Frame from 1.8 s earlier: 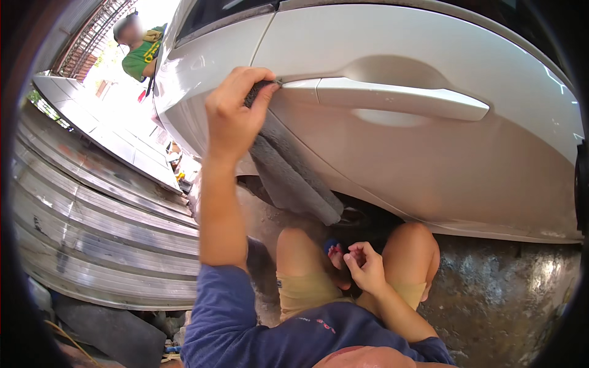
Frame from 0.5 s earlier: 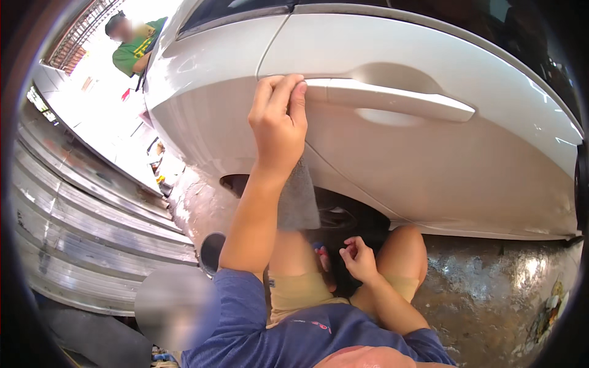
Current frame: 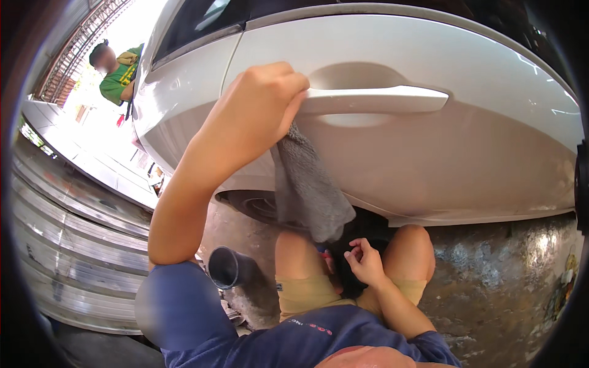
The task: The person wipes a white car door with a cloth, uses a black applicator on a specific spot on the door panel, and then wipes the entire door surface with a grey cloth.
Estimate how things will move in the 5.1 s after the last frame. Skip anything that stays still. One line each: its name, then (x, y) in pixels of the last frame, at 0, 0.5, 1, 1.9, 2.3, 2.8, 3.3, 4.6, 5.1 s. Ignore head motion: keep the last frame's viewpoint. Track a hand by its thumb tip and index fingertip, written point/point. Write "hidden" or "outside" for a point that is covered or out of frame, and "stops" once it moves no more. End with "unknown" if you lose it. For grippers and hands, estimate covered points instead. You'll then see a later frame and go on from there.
grey cloth: (306, 182) (311, 183) (354, 255) (464, 175) (336, 172) (342, 216) (446, 212) (327, 64) (547, 146)
left hand: (298, 95)/(304, 87) (258, 105)/(264, 98) (345, 245)/(341, 248) (301, 259)/(296, 255) (311, 257)/(305, 251) (300, 258)/(293, 251) (293, 261)/(288, 258) (311, 257)/(307, 253) (290, 270)/(284, 266)
right hand: (347, 255)/(352, 245) (346, 252)/(351, 244) (350, 247)/(365, 229) (448, 149)/(478, 122) (272, 194)/(256, 175) (337, 178)/(367, 161) (412, 172)/(441, 151) (233, 100)/(241, 68) unknown

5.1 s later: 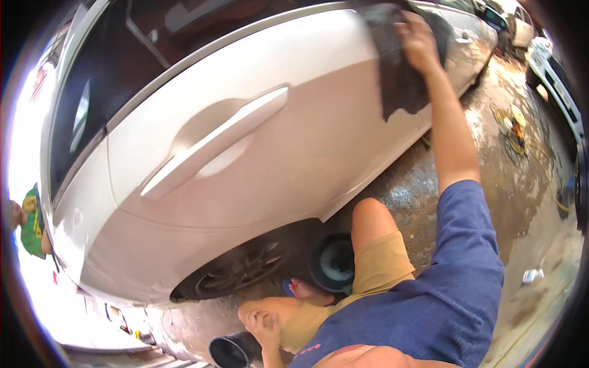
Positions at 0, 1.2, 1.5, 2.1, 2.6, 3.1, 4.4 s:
grey cloth: (405, 60) (167, 156) (293, 79) (284, 167) (242, 164) (231, 165) (251, 177)
left hand: (276, 316)/(269, 316) (294, 286)/(288, 283) (285, 299)/(279, 299) (277, 309)/(272, 309) (287, 285)/(282, 284) (294, 286)/(287, 284) (207, 121)/(185, 134)
right hand: (400, 28)/(406, 13) (116, 182)/(103, 153) (283, 67)/(291, 25) (250, 195)/(240, 167) (172, 185)/(171, 141) (195, 177)/(171, 145) (237, 216)/(223, 208)

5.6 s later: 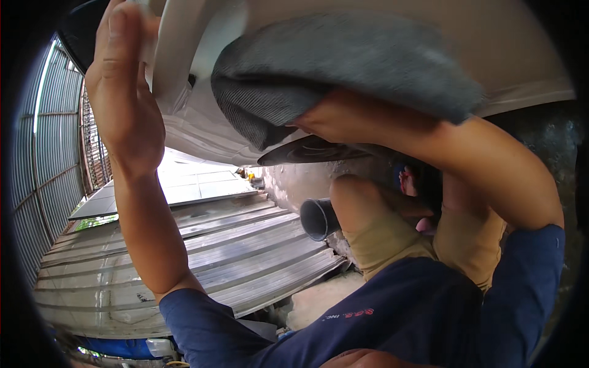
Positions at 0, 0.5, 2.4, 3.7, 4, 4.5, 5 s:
grey cloth: (331, 69) (322, 87) (301, 87) (468, 257) (507, 221) (387, 3) (268, 148)
left hand: (105, 40)/(168, 13) (88, 51)/(168, 29) (145, 12)/outside (213, 28)/(181, 19) (142, 23)/outside (319, 220)/(311, 212) (309, 227)/(301, 204)
right hand: (269, 130)/(259, 117) (278, 131)/(264, 118) (284, 49)/(278, 17) (506, 286)/(505, 192) (492, 130)/(497, 50) outside (308, 223)/(282, 200)

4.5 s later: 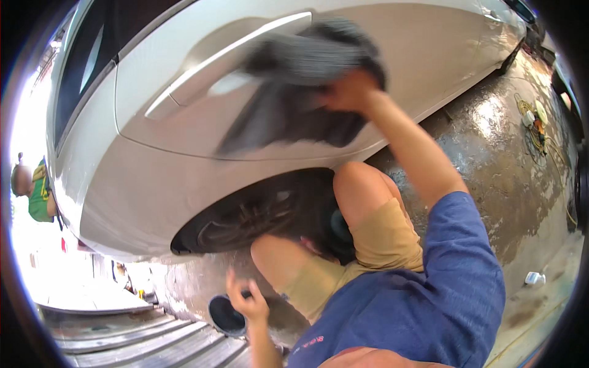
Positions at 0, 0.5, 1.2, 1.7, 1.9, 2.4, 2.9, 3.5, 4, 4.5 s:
grey cloth: (299, 87) (212, 191) (233, 288) (374, 41) (342, 29) (459, 14) (422, 19) (327, 23) (457, 42) (292, 195)
left hand: (251, 281)/(241, 275) (250, 280)/(231, 265) (267, 306)/(242, 272) (265, 217)/(253, 202) (270, 248)/(261, 239) (268, 253)/(254, 247) (270, 248)/(257, 241) (282, 241)/(270, 231) (270, 257)/(257, 250) (304, 213)/(281, 199)
right hand: (316, 81)/(313, 60) (251, 268)/(224, 247) (271, 308)/(250, 277) outside (314, 9)/outside outside outside (268, 47)/outside (459, 19)/(466, 28) (296, 240)/(279, 239)

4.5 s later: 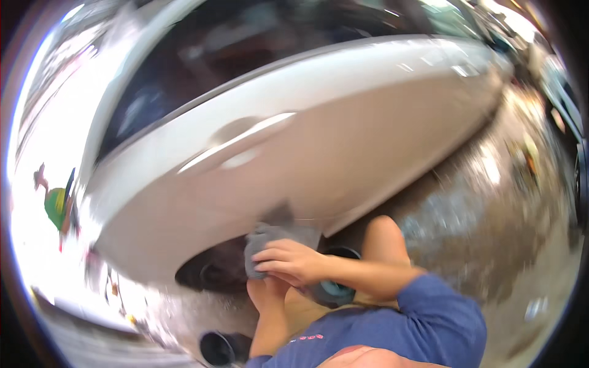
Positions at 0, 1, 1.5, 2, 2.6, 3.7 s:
grey cloth: (276, 244) (295, 322) (295, 320) (285, 246) outside hidden
black bucket with water: (335, 279) (335, 279) (335, 279) (335, 279) (335, 279) (346, 273)
left hand: (287, 260)/(270, 248) (283, 314)/(286, 324) (285, 313)/(289, 315) (305, 262)/(289, 240) (281, 311)/(266, 304) (288, 334)/(275, 327)
right hand: (274, 274)/(260, 269) (397, 86)/(399, 87) (398, 87)/(399, 89) (302, 279)/(297, 263) unknown

